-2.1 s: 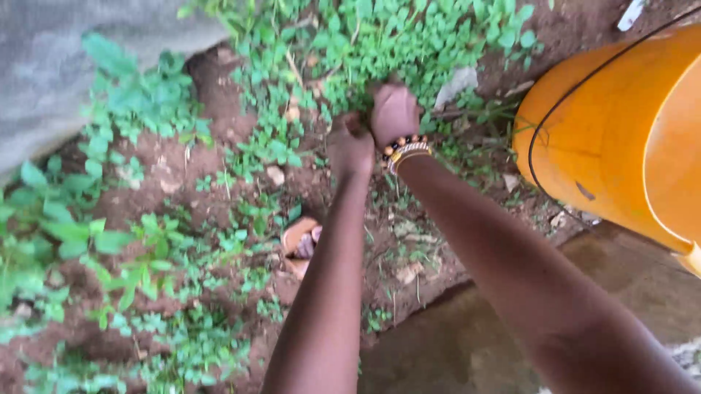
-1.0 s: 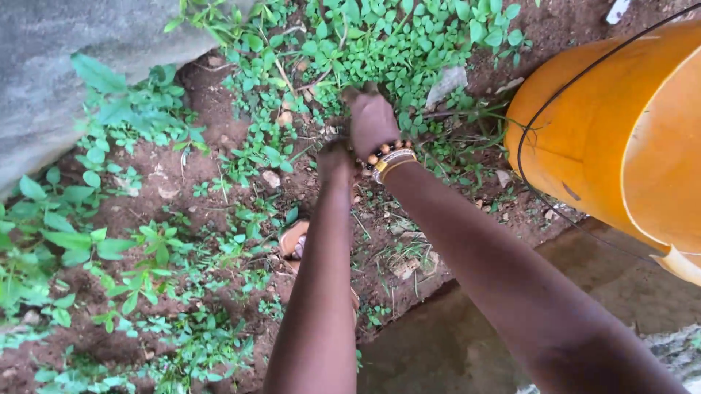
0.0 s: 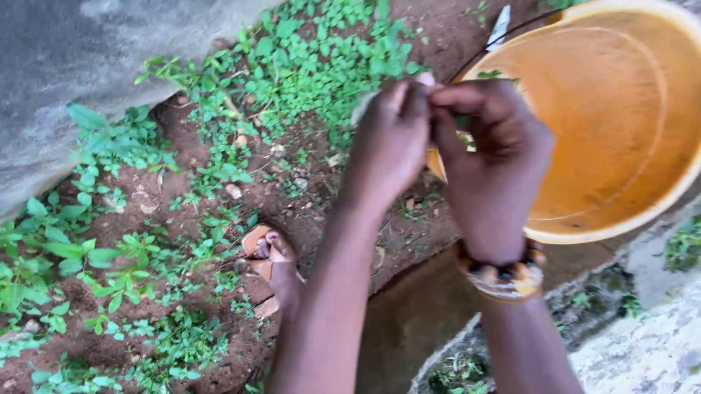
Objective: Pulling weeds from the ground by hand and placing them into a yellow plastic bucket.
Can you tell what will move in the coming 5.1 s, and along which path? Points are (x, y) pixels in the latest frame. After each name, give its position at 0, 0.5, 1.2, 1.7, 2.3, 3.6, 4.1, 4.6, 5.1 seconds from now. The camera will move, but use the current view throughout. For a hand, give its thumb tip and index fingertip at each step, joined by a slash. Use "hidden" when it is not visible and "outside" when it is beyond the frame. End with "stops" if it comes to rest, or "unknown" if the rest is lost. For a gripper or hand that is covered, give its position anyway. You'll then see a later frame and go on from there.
small bunch of leafy weeds: (429, 98) (497, 95) hidden hidden hidden hidden hidden hidden hidden
small bunch of leafy weeds: hidden hidden (285, 113) (276, 150) (264, 169) (481, 154) hidden hidden hidden
small bunch of leafy weeds: hidden hidden hidden hidden hidden hidden hidden (295, 172) (276, 207)
left hand: (424, 80)/(431, 90) (489, 121)/(488, 91) (283, 180)/(282, 173) (261, 150)/(270, 155) (257, 161)/(269, 157) (466, 151)/(459, 128) (370, 172)/(367, 139) (279, 193)/(283, 190) (266, 190)/(281, 194)
right hand: (433, 115)/(438, 108) (510, 129)/(530, 91) (280, 153)/(275, 108) (278, 150)/(273, 147) (286, 142)/(270, 116) (487, 173)/(490, 153) (383, 195)/(384, 166) (299, 193)/(290, 183) (279, 204)/(272, 201)

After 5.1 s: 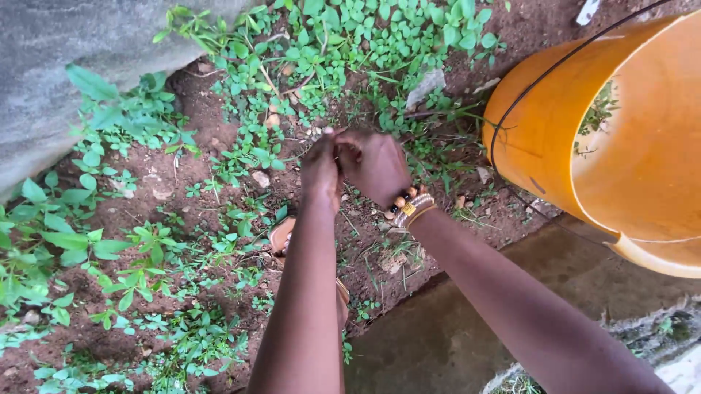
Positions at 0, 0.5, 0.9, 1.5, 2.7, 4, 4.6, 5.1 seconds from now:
small bunch of leafy weeds: (341, 148) (328, 72) (335, 92) (506, 56) hidden hidden hidden hidden
small bunch of weed sprigs: hidden hidden hidden hidden hidden (274, 174) (501, 165) outside
left hand: (329, 128)/(344, 136) (324, 101)/(311, 88) (323, 120)/(325, 122) (493, 64)/(488, 79) (297, 125)/(289, 116) (277, 180)/(274, 180) (464, 181)/(460, 157) outside
right hand: (348, 143)/(340, 138) (338, 79)/(335, 43) (343, 102)/(340, 99) (519, 92)/(527, 50) (322, 143)/(311, 113) (282, 133)/(271, 136) (569, 178)/(589, 134) outside

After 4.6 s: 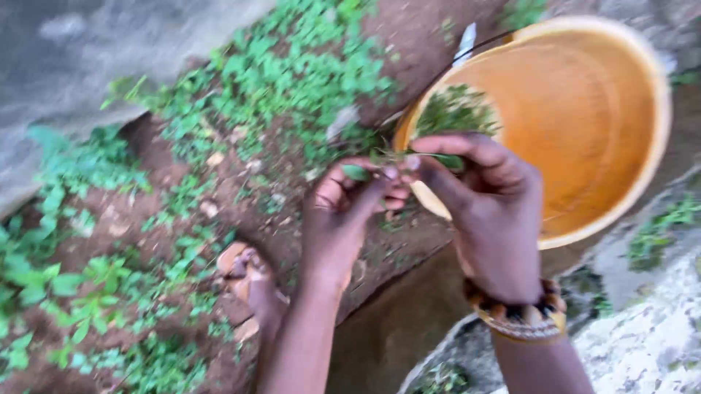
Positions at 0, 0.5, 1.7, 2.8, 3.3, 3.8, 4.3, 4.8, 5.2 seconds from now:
long branching weed with reddish stems: (377, 138) (377, 138) (377, 138) (377, 138) (377, 138) (377, 138) (360, 237) (302, 279) (350, 326)
small bunch of weed sprigs: (394, 162) (505, 136) hidden hidden hidden hidden hidden hidden hidden
left hand: (381, 174)/(379, 161) (508, 149)/(501, 109) (234, 205)/(232, 208) (375, 179)/(371, 163) (502, 220)/(509, 196) (359, 251)/(352, 250) (351, 239)/(354, 247) (321, 242)/(318, 243) (362, 304)/(361, 302)
right hand: (419, 163)/(419, 142) (518, 150)/(529, 123) (285, 228)/(280, 228) (378, 181)/(374, 159) (619, 213)/(642, 179) (406, 263)/(405, 257) (389, 275)/(386, 273) (389, 267)/(388, 266) (323, 209)/(344, 213)

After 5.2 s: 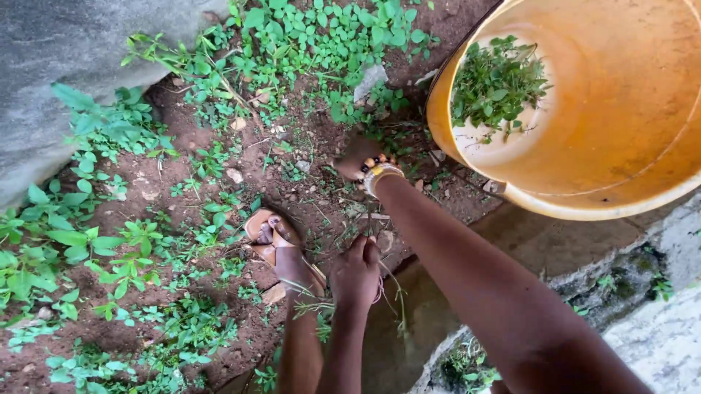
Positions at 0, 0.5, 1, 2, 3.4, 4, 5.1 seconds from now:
long branching weed with reddish stems: (359, 260) (352, 218) (547, 100) (477, 185) stops
bunch of weeds and grass: hidden hidden hidden (349, 166) (367, 195) (364, 201) (506, 165)
left hand: (372, 241)/(370, 241) (357, 220)/(351, 209) (574, 128)/(543, 147) (325, 195)/(323, 190) (369, 202)/(356, 209) (343, 203)/(335, 195) (468, 212)/(479, 188)
right hand: (335, 152)/(356, 158) (369, 178)/(383, 163) (611, 71)/(593, 70) (357, 187)/(365, 160) (385, 207)/(387, 205) (373, 230)/(373, 224) (509, 220)/(529, 184)

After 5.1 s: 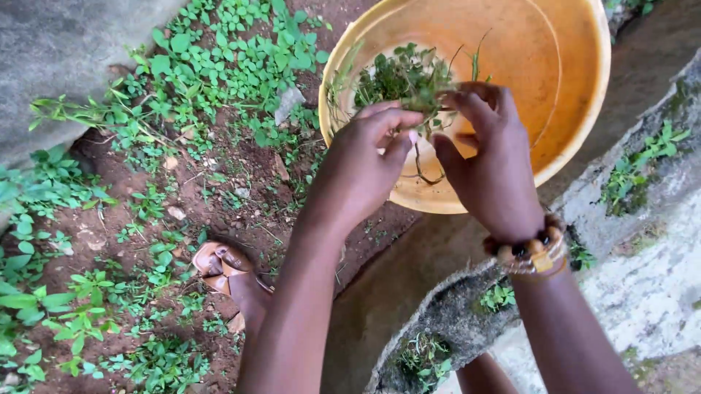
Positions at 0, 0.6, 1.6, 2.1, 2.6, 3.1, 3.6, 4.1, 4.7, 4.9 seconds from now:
small tuft of weeds: hidden hidden (349, 208) (358, 213) (347, 181) (376, 216) hidden hidden hidden hidden
left hand: (411, 137)/(416, 117) (322, 187)/(324, 181) (344, 200)/(339, 204) (336, 192)/(332, 192) (331, 195)/(330, 193) (310, 153)/(308, 144) (443, 95)/(445, 63) (313, 148)/(306, 138) (307, 142)/(302, 147) (297, 149)/(295, 150)
right hand: (440, 137)/(446, 102) (361, 248)/(357, 232) (350, 219)/(349, 221) (357, 224)/(356, 223) (343, 176)/(345, 186) (341, 209)/(345, 201) (482, 88)/(512, 28) (337, 156)/(328, 127) (336, 189)/(331, 187) (340, 174)/(338, 169)

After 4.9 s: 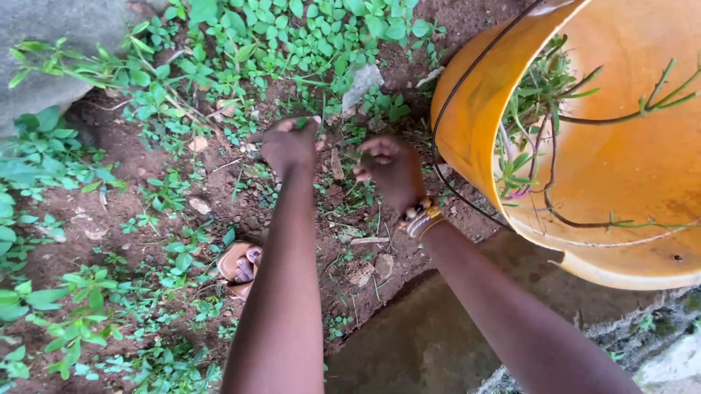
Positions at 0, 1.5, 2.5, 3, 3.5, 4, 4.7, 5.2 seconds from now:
flat grey stone: (361, 86) (361, 86) (361, 86) (361, 86) (361, 86) (361, 86) (361, 86) (389, 88)
bunch of broad-leaved weeds: hidden hidden (348, 38) (306, 162) (321, 118) (520, 144) hidden hidden
left hand: (313, 118)/(310, 119) (550, 64)/(554, 24) (324, 49)/(303, 42) (272, 37)/(274, 37) (293, 132)/(295, 122) (458, 150)/(457, 128) (371, 203)/(381, 172) (326, 146)/(324, 132)
right hand: (363, 156)/(361, 149) (622, 62)/(657, 17) (347, 36)/(348, 27) (307, 168)/(310, 151) (329, 134)/(327, 114) (517, 165)/(529, 125) (417, 251)/(397, 217) (364, 118)/(368, 83)

